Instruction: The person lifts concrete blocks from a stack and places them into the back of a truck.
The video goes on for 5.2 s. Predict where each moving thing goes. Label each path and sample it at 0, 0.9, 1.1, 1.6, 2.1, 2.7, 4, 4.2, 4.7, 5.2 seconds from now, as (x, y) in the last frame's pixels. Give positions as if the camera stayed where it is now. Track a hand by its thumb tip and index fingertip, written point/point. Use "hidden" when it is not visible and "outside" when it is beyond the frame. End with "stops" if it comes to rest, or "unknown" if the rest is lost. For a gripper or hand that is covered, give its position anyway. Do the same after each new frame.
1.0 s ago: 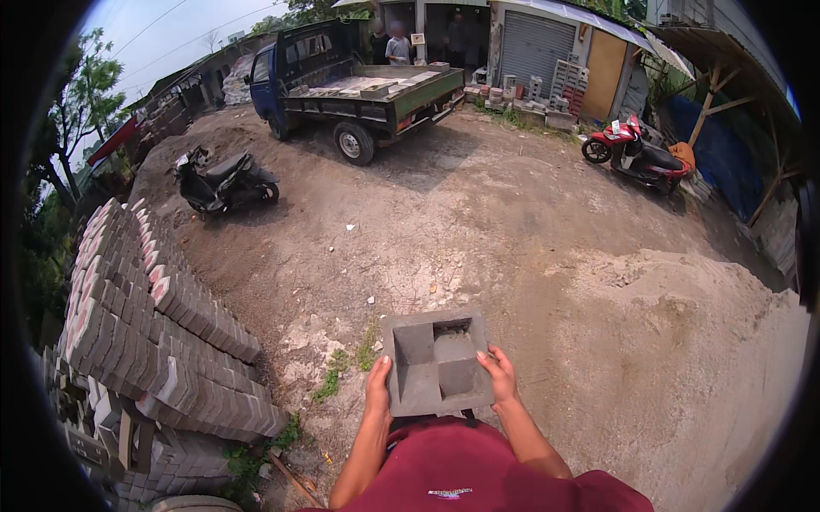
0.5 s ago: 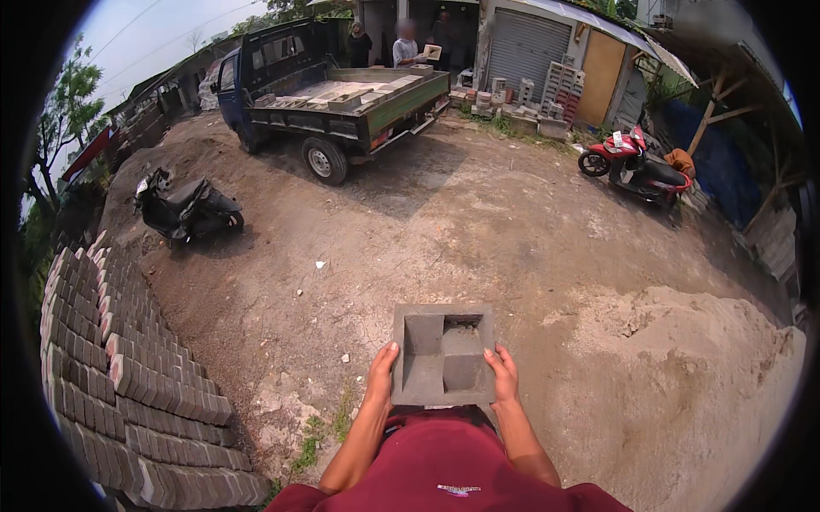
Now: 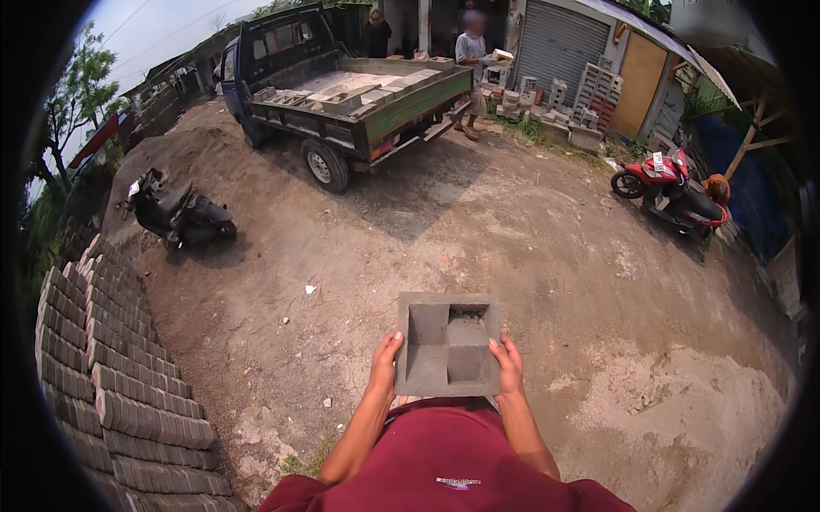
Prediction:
gray square concrete block: (448, 344) (476, 157) (474, 144) (461, 112) (440, 84) (415, 74) (380, 87) (378, 92) stops
left hand: (400, 336)/(407, 332) (459, 157)/(448, 156) (459, 146)/(450, 145) (452, 116)/(442, 116) (433, 89)/(425, 91) (411, 77)/(404, 80) (377, 86)/(376, 91) (376, 91)/(375, 95) (373, 92)/(365, 95) (375, 91)/(367, 93)
right hand: (494, 343)/(490, 334) (498, 156)/(497, 158) (493, 142)/(492, 143) (474, 107)/(473, 110) (457, 78)/(452, 81) (436, 69)/(423, 74) (375, 80)/(377, 87) (372, 86)/(374, 93) (371, 91)/(375, 98) (367, 93)/(372, 100)

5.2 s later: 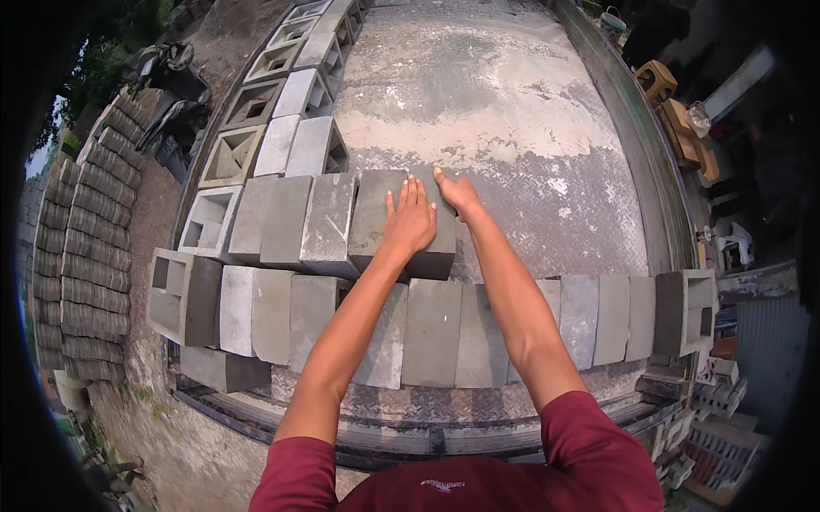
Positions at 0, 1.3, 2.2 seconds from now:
left hand: (433, 205)/(419, 182) (376, 270)/(367, 250) (337, 505)/(337, 501)
right hand: (435, 170)/(450, 188) (435, 241)/(457, 222) (315, 481)/(316, 474)

